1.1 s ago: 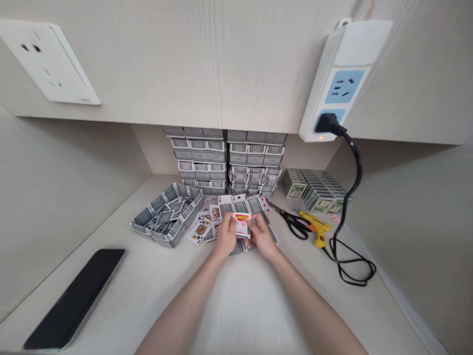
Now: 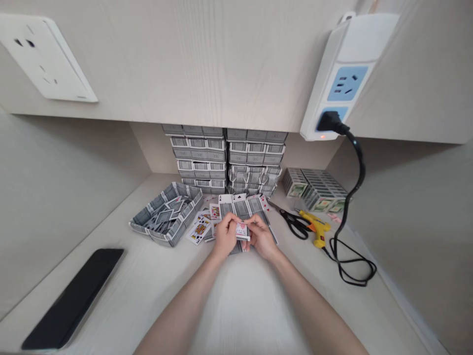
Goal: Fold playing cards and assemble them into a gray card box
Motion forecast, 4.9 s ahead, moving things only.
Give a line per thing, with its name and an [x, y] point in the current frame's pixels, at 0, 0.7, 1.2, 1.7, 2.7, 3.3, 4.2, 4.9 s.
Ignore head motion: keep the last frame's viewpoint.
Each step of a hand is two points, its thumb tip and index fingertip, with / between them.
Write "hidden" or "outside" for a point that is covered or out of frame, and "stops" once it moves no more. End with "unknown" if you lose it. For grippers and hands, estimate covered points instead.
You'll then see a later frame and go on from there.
folded playing-card square with red joker face and gray back: [242, 231] [243, 232] [246, 238] [246, 233] [245, 223] [244, 226] [247, 223] [250, 220]
left hand: [235, 222]/[239, 224] [240, 220]/[241, 220] [244, 225]/[243, 229] [243, 222]/[243, 231] [238, 220]/[238, 211] [238, 219]/[240, 217] [236, 218]/[242, 213] [245, 226]/[241, 221]
right hand: [248, 223]/[248, 223] [245, 223]/[243, 228] [245, 224]/[245, 235] [246, 224]/[247, 233] [248, 222]/[246, 226] [249, 225]/[246, 228] [253, 220]/[249, 222] [259, 215]/[253, 219]

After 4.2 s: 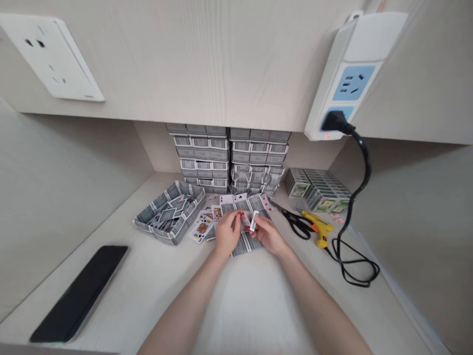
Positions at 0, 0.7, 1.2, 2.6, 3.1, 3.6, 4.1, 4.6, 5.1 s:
left hand: [239, 217]/[244, 212] [247, 225]/[244, 220] [251, 231]/[246, 232] [256, 235]/[251, 229] [245, 220]/[244, 219] [248, 222]/[240, 212] [245, 230]/[245, 211] [242, 229]/[244, 211] [241, 228]/[245, 211]
right hand: [255, 219]/[251, 221] [261, 214]/[255, 219] [258, 217]/[255, 220] [251, 222]/[251, 215] [249, 228]/[254, 209] [250, 225]/[256, 207] [254, 217]/[253, 213] [254, 219]/[254, 218] [252, 220]/[256, 221]

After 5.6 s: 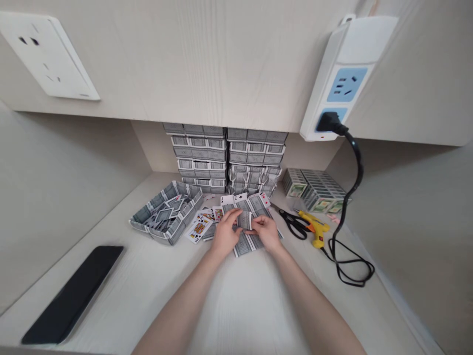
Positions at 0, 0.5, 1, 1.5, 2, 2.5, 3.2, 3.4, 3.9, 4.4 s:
right hand: [249, 221]/[254, 223] [250, 221]/[252, 216] [248, 225]/[249, 218] [249, 225]/[247, 224] [249, 221]/[246, 223] [249, 220]/[248, 218] [251, 219]/[247, 221] [251, 219]/[247, 222] [250, 219]/[249, 224] [245, 224]/[243, 225]

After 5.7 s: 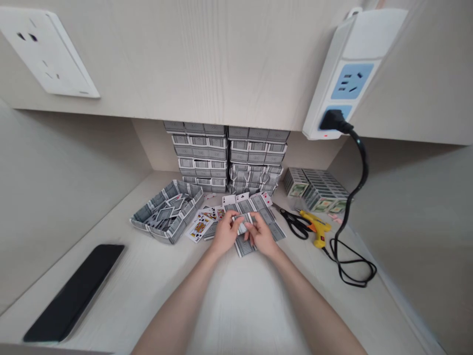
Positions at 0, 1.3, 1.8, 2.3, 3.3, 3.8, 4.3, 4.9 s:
folded playing-card square with red joker face and gray back: [242, 225] [221, 267] stops
black-suit court playing card: [199, 228] hidden hidden hidden hidden [199, 203] [240, 213] [252, 208]
black ten playing card: hidden hidden hidden [214, 218] [203, 223] stops
left hand: [241, 220]/[240, 219] [203, 216]/[206, 211] [216, 221]/[214, 209] [221, 221]/[213, 211] [207, 217]/[213, 204] [202, 205]/[196, 191] [236, 216]/[237, 208] [236, 219]/[236, 209]
right hand: [246, 224]/[245, 219] [251, 219]/[247, 228] [249, 221]/[247, 229] [252, 219]/[251, 227] [251, 220]/[249, 227] [251, 220]/[249, 226] [250, 223]/[250, 212] [256, 216]/[256, 217]

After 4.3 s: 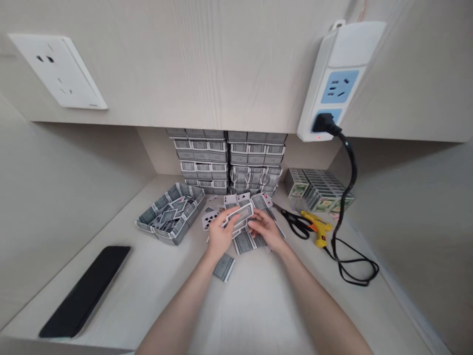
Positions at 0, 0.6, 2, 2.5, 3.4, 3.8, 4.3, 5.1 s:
black-suit court playing card: [240, 214] [252, 209] [242, 206] [247, 211] [243, 218] stops
gray-backed court playing card: hidden [244, 217] [252, 220] [256, 218] [253, 215] stops
gray-backed playing card: hidden [235, 237] [242, 247] stops
left hand: [237, 217]/[238, 209] [237, 220]/[237, 210] [235, 216]/[231, 205] [241, 221]/[237, 212] [235, 217]/[236, 219] [233, 217]/[233, 224] [234, 216]/[233, 227] [233, 217]/[231, 228]
right hand: [250, 224]/[251, 213] [256, 216]/[256, 218] [256, 219]/[258, 205] [255, 217]/[257, 220] [252, 219]/[253, 223] [250, 220]/[250, 223] stops

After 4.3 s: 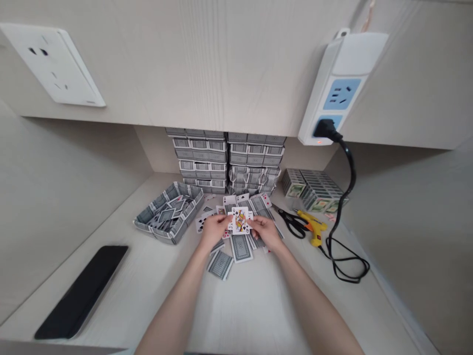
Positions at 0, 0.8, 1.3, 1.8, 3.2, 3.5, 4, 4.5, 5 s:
left hand: [233, 216]/[231, 226] [233, 217]/[230, 228] [241, 221]/[241, 225] [240, 220]/[239, 228] [235, 216]/[235, 232] [240, 222]/[234, 233] [237, 220]/[236, 229] [241, 223]/[240, 232] [242, 226]/[244, 224]

